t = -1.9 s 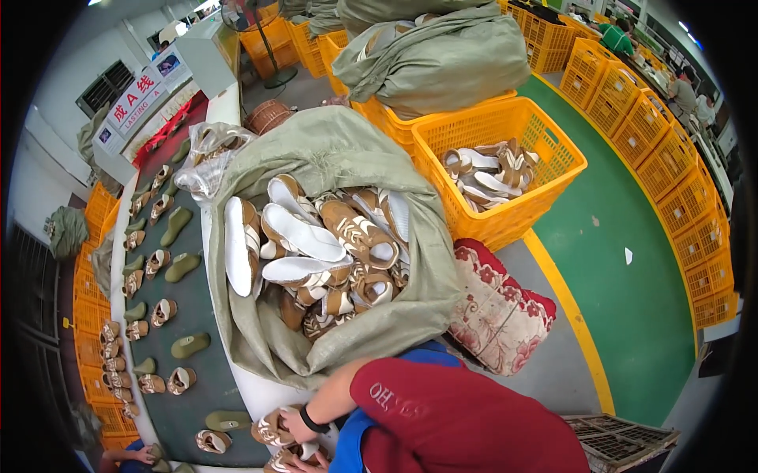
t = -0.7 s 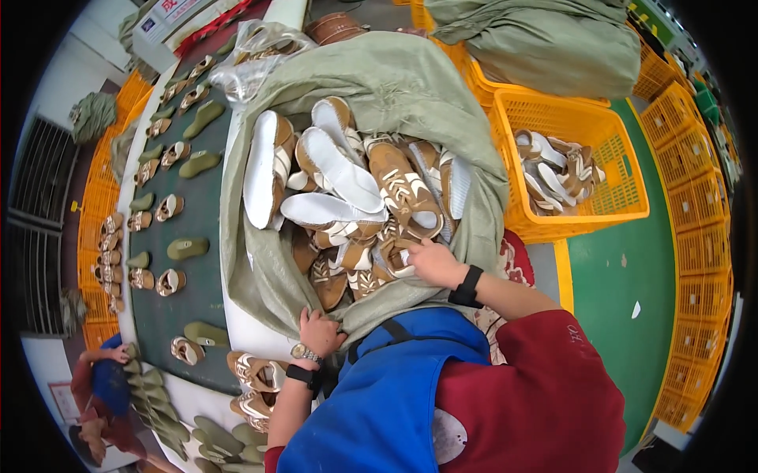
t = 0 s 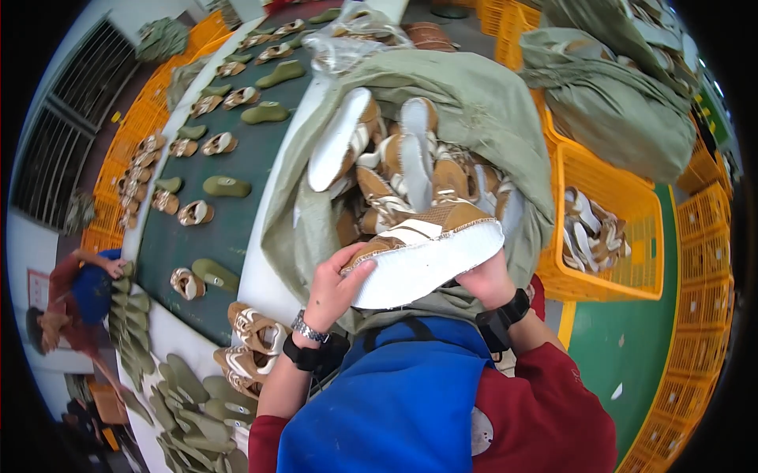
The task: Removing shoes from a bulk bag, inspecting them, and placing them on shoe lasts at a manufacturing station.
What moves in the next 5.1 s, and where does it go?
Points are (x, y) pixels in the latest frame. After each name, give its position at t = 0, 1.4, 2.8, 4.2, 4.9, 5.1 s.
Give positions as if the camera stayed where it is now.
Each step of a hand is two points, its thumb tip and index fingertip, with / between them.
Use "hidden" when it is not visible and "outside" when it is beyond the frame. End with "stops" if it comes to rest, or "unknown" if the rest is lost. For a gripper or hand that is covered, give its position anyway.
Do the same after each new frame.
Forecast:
brown sneaker with white stripes: (420, 252) (197, 347) (202, 282) (207, 297) stops
left hand: (370, 261)/(366, 244) (204, 385)/(196, 384) (217, 324)/(215, 320) (204, 336)/(197, 320) (219, 336)/(204, 321) (220, 335)/(203, 320)
right hand: (484, 223)/(460, 214) (213, 371)/(195, 371) (219, 314)/(210, 305) (224, 333)/(226, 328) (235, 330)/(221, 325) (234, 331)/(220, 325)

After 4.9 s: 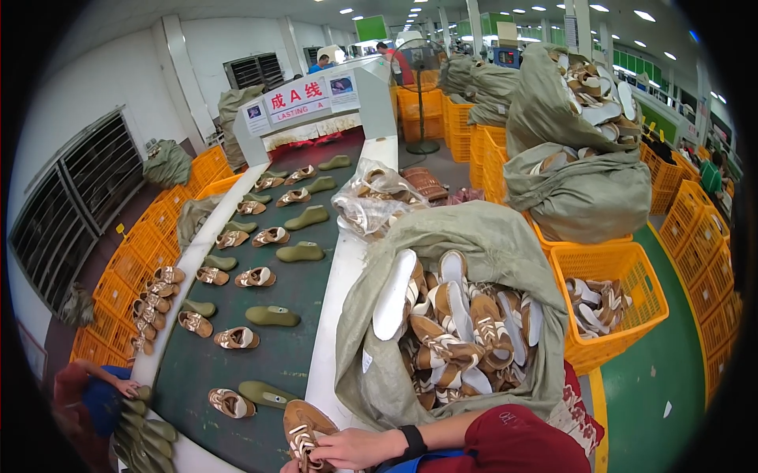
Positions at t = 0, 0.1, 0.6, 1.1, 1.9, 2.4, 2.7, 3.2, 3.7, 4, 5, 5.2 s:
brown sneaker with white stripes: (310, 435) (308, 435) (306, 437) (270, 456) (224, 450) (206, 438) stops
green plastic shoe last: outside outside outside outside outside outside outside outside (244, 454) (258, 417) (252, 424) (252, 424)
left hand: (313, 469)/(295, 458) (315, 468)/(292, 457) (313, 470)/(292, 459) (296, 462)/(283, 453) outside outside outside outside outside outside outside outside
right hand: (332, 462)/(318, 459) (332, 463)/(318, 459) (333, 469)/(314, 459) (344, 469)/(324, 463) (247, 445)/(238, 438) (236, 437)/(220, 432) (244, 456)/(234, 456) outside (240, 444)/(252, 461) (252, 420)/(260, 414) (334, 441)/(326, 428) (348, 451)/(326, 435)

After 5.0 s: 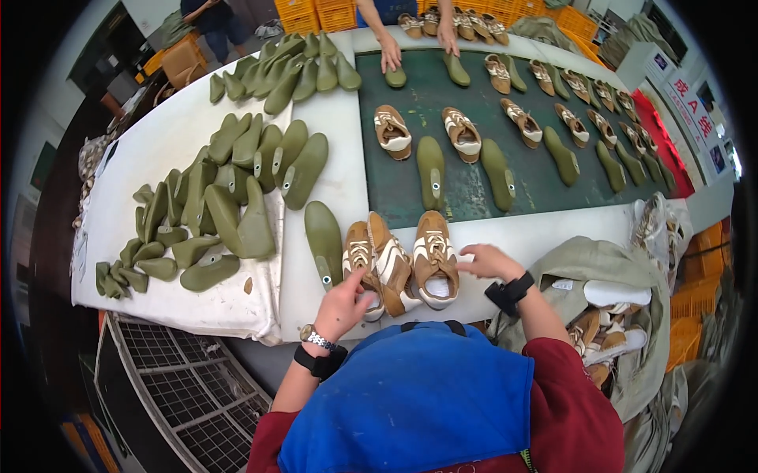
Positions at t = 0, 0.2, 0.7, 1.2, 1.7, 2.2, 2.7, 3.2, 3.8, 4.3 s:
brown sneaker with white stripes: (435, 258) (427, 255) (413, 263) (311, 93) (296, 87) stops
two brown sneakers with white stripes: (377, 260) (373, 260) (383, 243) (284, 88) (282, 105) (274, 110) stops
green plastic shoe last: (323, 242) (323, 242) (323, 242) (323, 242) (323, 242) (319, 242) (377, 269) (414, 260) (412, 253) (418, 252)
green plastic shoe last: (290, 150) (290, 150) (290, 150) (290, 150) (290, 150) (290, 150) (290, 150) (290, 150) (299, 153) (322, 174)
green plastic shoe last: (268, 156) (268, 156) (268, 156) (268, 156) (268, 156) (268, 156) (268, 156) (268, 156) (274, 149) (307, 152)
left hand: (369, 296)/(361, 267) (401, 307)/(388, 270) (405, 271)/(401, 252) (290, 126)/(289, 101) (276, 136)/(280, 119) (325, 276)/(315, 241) (342, 275)/(341, 243) (300, 187)/(281, 158) (299, 171)/(286, 171) (306, 171)/(299, 158)
right hand: (454, 267)/(460, 251) (439, 281)/(448, 252) (427, 276)/(417, 242) (457, 258)/(462, 238) (462, 268)/(466, 251) (434, 259)/(432, 240) (395, 287)/(398, 264) (423, 284)/(437, 264) (420, 282)/(435, 264) (419, 279)/(436, 261)

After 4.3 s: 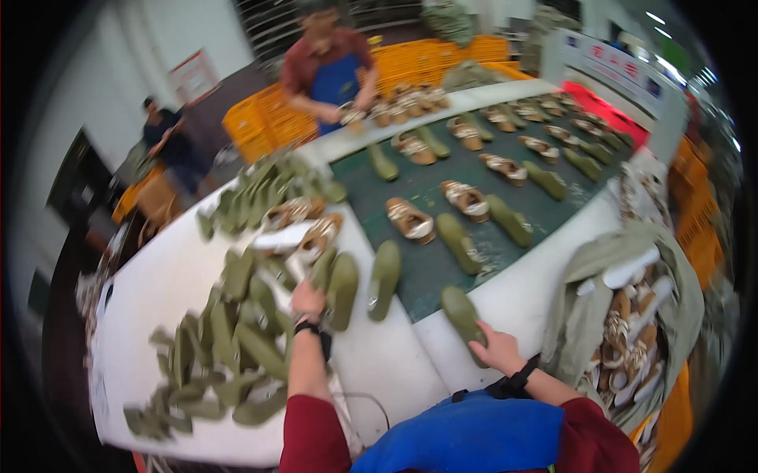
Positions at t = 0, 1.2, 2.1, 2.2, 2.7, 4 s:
green plastic shoe last: (384, 279) (384, 279) (411, 270) (408, 269) (391, 266) (439, 270)
green plastic shoe last: (342, 290) (354, 299) (373, 338) stops
green plastic shoe last: (321, 273) (328, 287) (342, 350) stops
left hand: (326, 291)/(314, 281) (347, 300)/(331, 304) (429, 289)/(421, 272) (430, 288)/(423, 274) (413, 285)/(404, 270) (574, 367)/(574, 356)
right hand: (473, 345)/(480, 323) (475, 340)/(481, 318) (480, 345)/(486, 317) (477, 342)/(483, 314) (475, 344)/(480, 316) (576, 387)/(580, 378)

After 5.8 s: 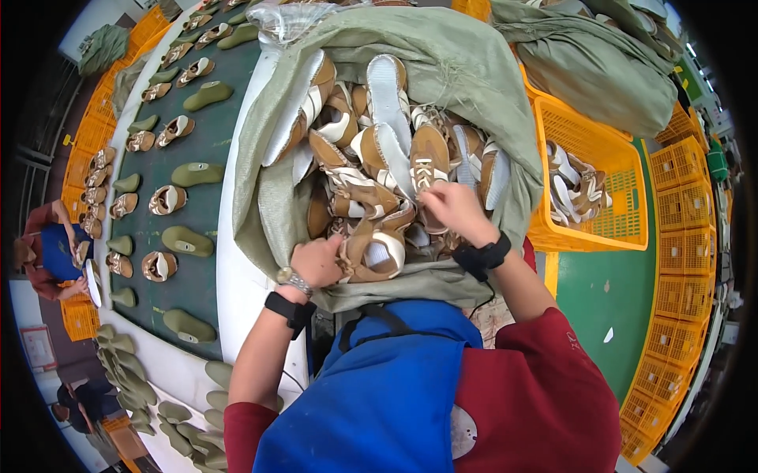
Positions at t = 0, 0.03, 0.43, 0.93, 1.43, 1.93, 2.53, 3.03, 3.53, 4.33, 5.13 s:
green plastic shoe last: (219, 374) (219, 374) (219, 374) (219, 374) (219, 374) (219, 374) (219, 374) (219, 374) (219, 374) (219, 374) (251, 379)
brown sneaker with white stripes: hidden hidden (451, 240) (482, 221) (511, 203) (336, 202) (251, 292) (223, 328) (206, 351) (184, 384) (152, 342)
brown sneaker with white stripes: (372, 252) (374, 259) (389, 255) (405, 257) (405, 257) hidden hidden hidden hidden hidden hidden
left hand: (341, 266)/(343, 246) (343, 268)/(345, 250) (358, 253)/(368, 237) (372, 267)/(400, 244) (369, 259)/(381, 230) (339, 260)/(304, 216) (268, 317)/(260, 300) (236, 363)/(234, 365) (197, 365)/(187, 357) (194, 391)/(186, 390) (250, 420)/(238, 420)
right hand: (427, 199)/(432, 201) (436, 201)/(444, 205) (460, 253)/(468, 248) (488, 254)/(481, 244) (510, 211)/(496, 192) (364, 233)/(362, 210) (288, 304)/(264, 278) (252, 307)/(236, 273) (217, 341)/(192, 331) (216, 396)/(200, 385) (232, 382)/(225, 371)

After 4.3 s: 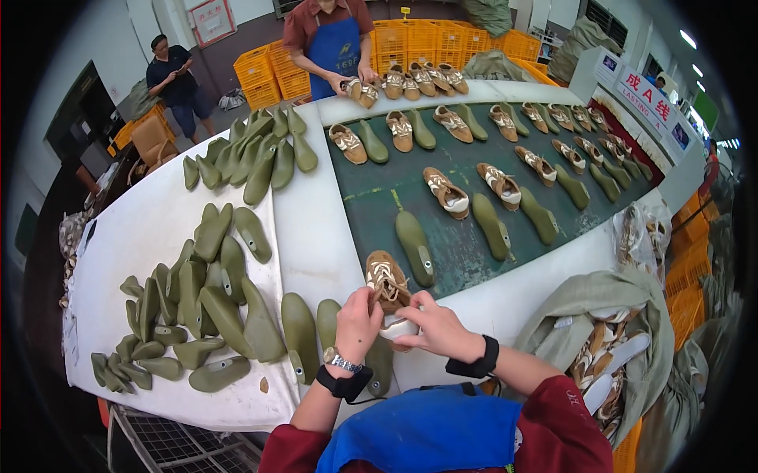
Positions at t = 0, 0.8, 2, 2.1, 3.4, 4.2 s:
green plastic shoe last: (378, 364) (376, 344) (397, 339) stops
green plastic shoe last: (330, 326) (336, 342) (365, 340) stops
green plastic shoe last: (300, 336) (297, 330) (334, 333) stops
green plastic shoe last: (226, 319) (226, 319) (306, 339) stops
green plastic shoe last: (219, 374) (219, 374) (219, 374) (219, 374) (219, 374) (267, 366)
brown sneaker with white stripes: (390, 293) (372, 211) stops
left hand: (376, 303)/(371, 291) (337, 361)/(322, 343) (309, 344)/(289, 320) (295, 335)/(272, 312) (291, 270)/(284, 260) (285, 374)/(284, 369)
right hand: (402, 341)/(401, 317) (383, 334)/(378, 315) (393, 354)/(394, 329) (393, 354)/(395, 329) (389, 358)/(391, 335) (391, 351)/(391, 328)

